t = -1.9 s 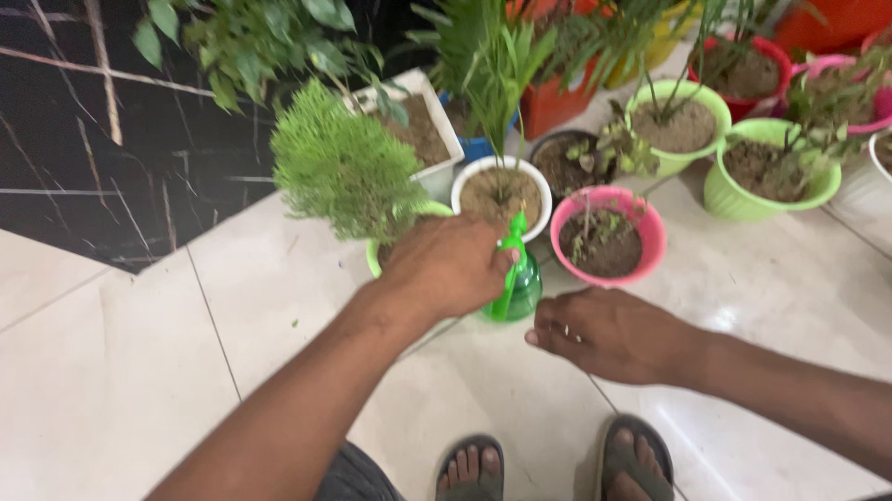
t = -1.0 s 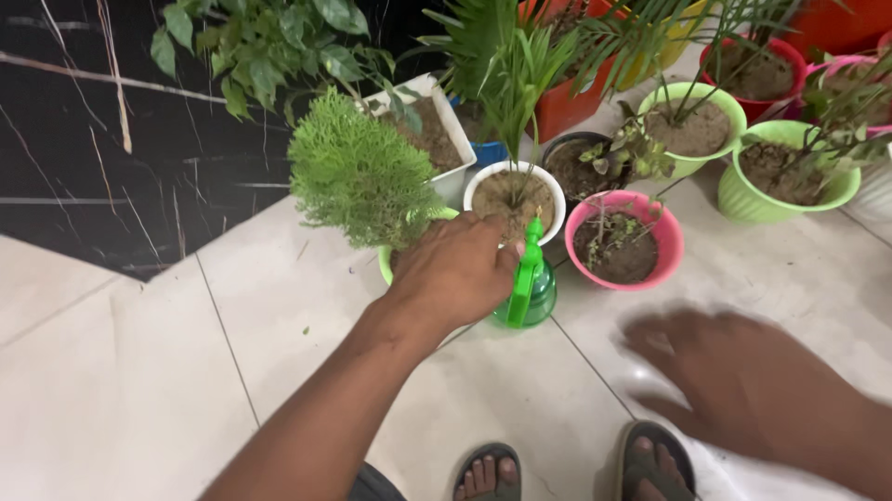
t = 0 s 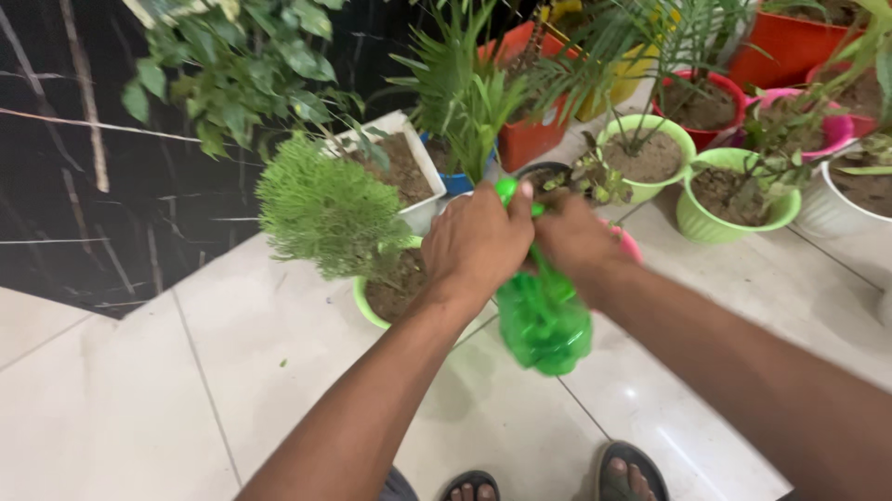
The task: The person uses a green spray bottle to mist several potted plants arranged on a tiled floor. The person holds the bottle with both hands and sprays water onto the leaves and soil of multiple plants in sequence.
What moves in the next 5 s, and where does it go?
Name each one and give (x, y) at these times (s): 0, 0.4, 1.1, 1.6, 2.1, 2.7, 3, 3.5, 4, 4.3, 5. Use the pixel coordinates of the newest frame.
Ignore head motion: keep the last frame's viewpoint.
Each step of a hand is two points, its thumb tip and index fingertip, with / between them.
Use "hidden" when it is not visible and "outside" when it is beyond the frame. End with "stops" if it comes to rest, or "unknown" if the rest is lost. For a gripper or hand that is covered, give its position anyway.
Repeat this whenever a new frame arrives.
green pump spray bottle: (538, 289) (523, 219) (505, 263) (508, 257) (542, 247) (556, 236) (548, 236) (548, 231) (544, 235) (545, 248) (541, 236)
left hand: (523, 194)/(495, 213) (498, 111)/(509, 173) (495, 188)/(511, 225) (492, 173)/(501, 222) (500, 201)/(481, 189) (512, 195)/(493, 156) (515, 196)/(496, 151) (513, 195)/(496, 149) (513, 194)/(496, 152) (516, 198)/(500, 155) (521, 170)/(515, 214)
right hand: (524, 219)/(521, 220) (519, 131)/(516, 131) (503, 196)/(498, 189) (508, 191)/(499, 185) (532, 172)/(528, 175) (542, 166)/(540, 155) (540, 167)/(535, 153) (538, 167)/(532, 160) (543, 172)/(532, 171) (547, 167)/(538, 171) (532, 167)/(528, 157)

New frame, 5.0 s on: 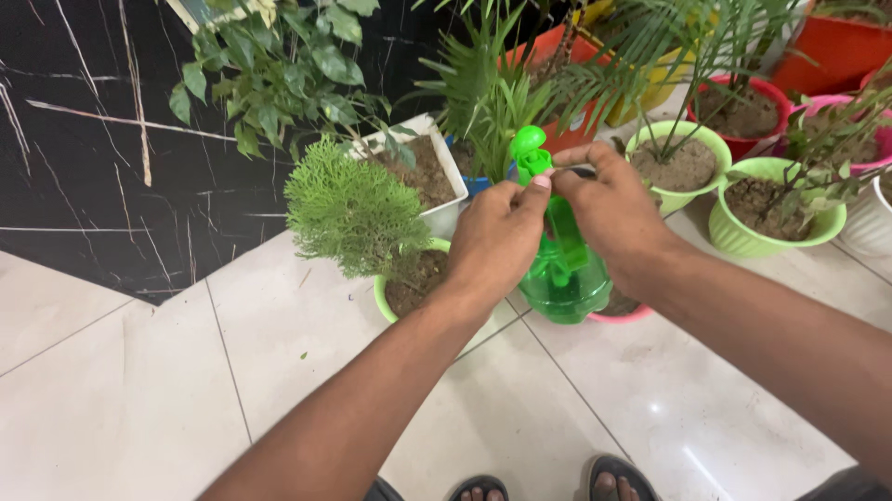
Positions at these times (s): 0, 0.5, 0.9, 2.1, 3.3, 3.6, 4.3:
green pump spray bottle: (560, 244) (564, 240) (561, 236) (561, 226) (542, 277) (520, 274) (463, 255)
left hand: (543, 176)/(536, 221) (548, 173)/(546, 218) (546, 165)/(557, 206) (528, 144)/(537, 175) (511, 208)/(528, 241) (482, 204)/(493, 217) (421, 189)/(446, 220)
right hand: (555, 174)/(552, 164) (562, 169)/(560, 164) (559, 172)/(558, 157) (553, 149)/(558, 151) (537, 215)/(524, 230) (502, 207)/(501, 219) (438, 194)/(428, 210)

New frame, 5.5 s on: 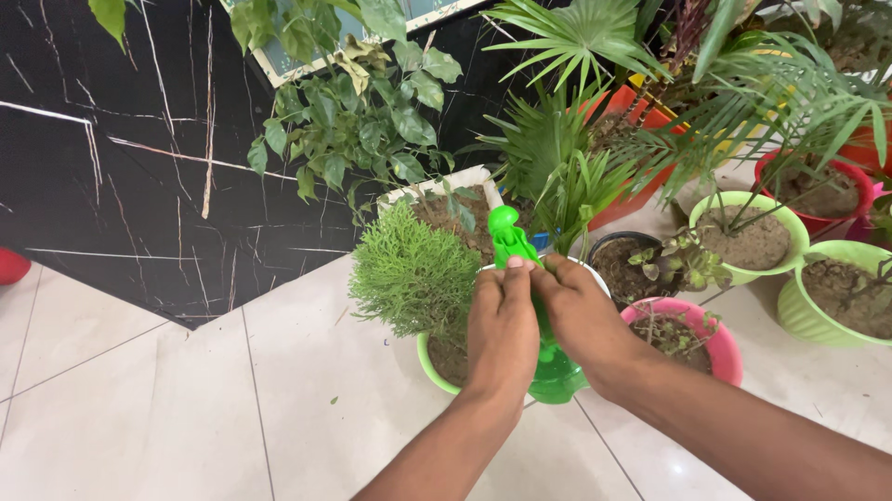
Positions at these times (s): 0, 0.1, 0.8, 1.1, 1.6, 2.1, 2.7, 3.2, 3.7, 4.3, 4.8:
green pump spray bottle: (544, 327) (548, 327) (588, 329) (610, 327) (639, 328) (667, 326) (661, 327) (656, 333) stops
left hand: (514, 260)/(526, 284) (518, 258)/(530, 282) (557, 263)/(566, 282) (587, 257)/(588, 275) (621, 265)/(621, 292) (650, 263)/(650, 295) (654, 273)/(660, 291) (637, 274)/(645, 309) (631, 266)/(656, 304) (631, 269)/(648, 311) (639, 272)/(656, 313)
right hand: (528, 267)/(508, 274) (535, 268)/(517, 271) (573, 262)/(546, 268) (605, 264)/(573, 267) (640, 265)/(605, 284) (676, 269)/(636, 281) (664, 274)/(639, 283) (657, 273)/(632, 293) (654, 271)/(630, 303) (666, 259)/(635, 300) (671, 259)/(640, 297)

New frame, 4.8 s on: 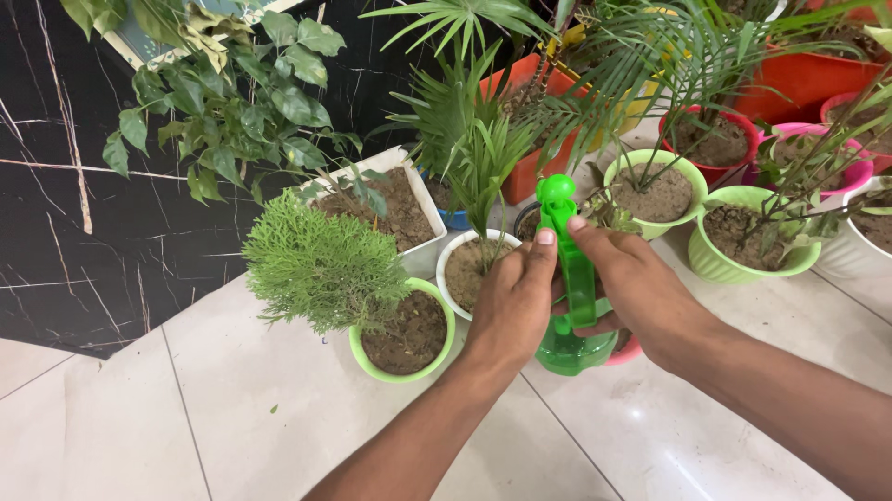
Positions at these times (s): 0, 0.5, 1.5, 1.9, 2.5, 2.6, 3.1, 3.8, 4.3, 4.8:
green pump spray bottle: (573, 292) (573, 292) (591, 291) (592, 288) (593, 287) (595, 287) (620, 285) (669, 298) (689, 263) (706, 276)
left hand: (544, 232)/(567, 271) (545, 233)/(568, 272) (586, 233)/(589, 277) (588, 232)/(598, 248) (588, 230)/(597, 254) (588, 232)/(600, 248) (618, 223)/(624, 255) (680, 215)/(677, 258) (703, 196)/(689, 243) (712, 219)/(703, 236)
right hand: (573, 217)/(552, 258) (578, 214)/(551, 256) (602, 212)/(571, 252) (597, 228)/(571, 257) (599, 229)/(577, 250) (599, 229)/(575, 251) (633, 215)/(600, 243) (688, 215)/(648, 241) (709, 201)/(671, 221) (723, 200)/(684, 228)

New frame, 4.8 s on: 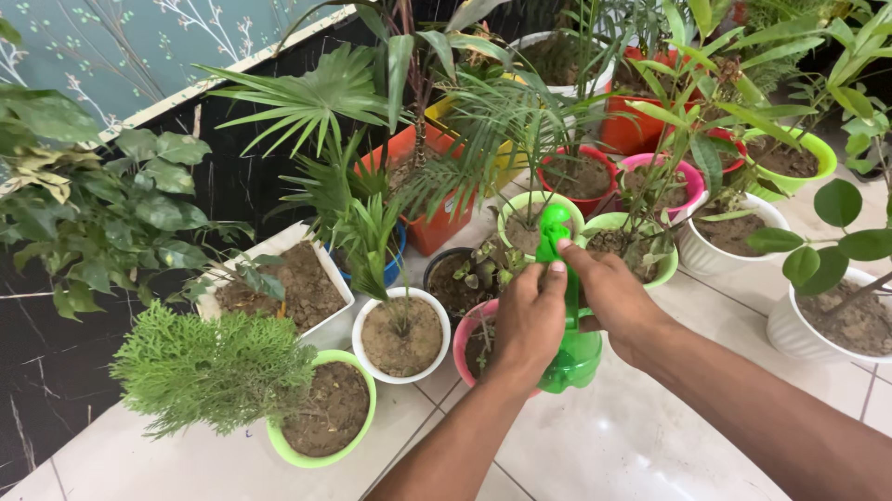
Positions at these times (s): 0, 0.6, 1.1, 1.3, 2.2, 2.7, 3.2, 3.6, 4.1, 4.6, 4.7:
green pump spray bottle: (569, 313) (573, 316) (587, 314) (597, 319) (568, 317) (558, 326) (567, 330) (596, 341) (573, 350) (583, 336) (572, 340)
left hand: (559, 265)/(561, 278) (561, 268)/(565, 275) (577, 269)/(582, 273) (593, 282)/(590, 271) (555, 252)/(559, 292) (546, 268)/(547, 300) (543, 265)/(551, 303) (514, 296)/(500, 305) (495, 354)/(490, 325) (462, 321)/(457, 278) (498, 324)/(500, 284)
right hand: (566, 247)/(548, 272) (572, 260)/(556, 268) (590, 247)/(570, 267) (597, 255)/(577, 270) (566, 251)/(544, 277) (555, 270)/(537, 287) (554, 264)/(538, 286) (552, 312)/(556, 323) (517, 329)/(537, 331) (539, 305)/(565, 310) (526, 295)/(552, 309)

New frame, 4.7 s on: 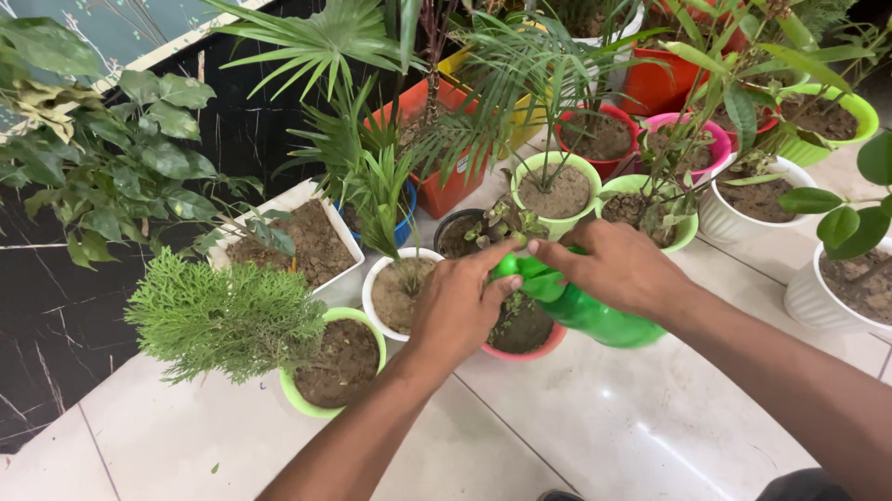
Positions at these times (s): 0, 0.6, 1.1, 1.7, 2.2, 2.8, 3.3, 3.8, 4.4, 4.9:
green pump spray bottle: (588, 295) (605, 304) (605, 301) (608, 276) (560, 289) (551, 296) (569, 298) (564, 296) (586, 279) (600, 294)
left hand: (512, 278)/(516, 237) (509, 277)/(517, 245) (512, 246)/(512, 208) (464, 218)/(456, 183) (493, 234)/(497, 193) (459, 204)/(454, 169) (486, 219)/(483, 190) (407, 176)/(398, 147) (436, 222)/(445, 204) (541, 252)/(551, 253)
right hand: (542, 249)/(567, 266) (553, 252)/(570, 252) (559, 234)/(575, 238) (546, 223)/(591, 240) (564, 209)/(555, 235) (550, 231)/(541, 251) (560, 237)/(555, 252) (551, 233)/(543, 251) (595, 198)/(583, 240) (589, 209)/(583, 235)

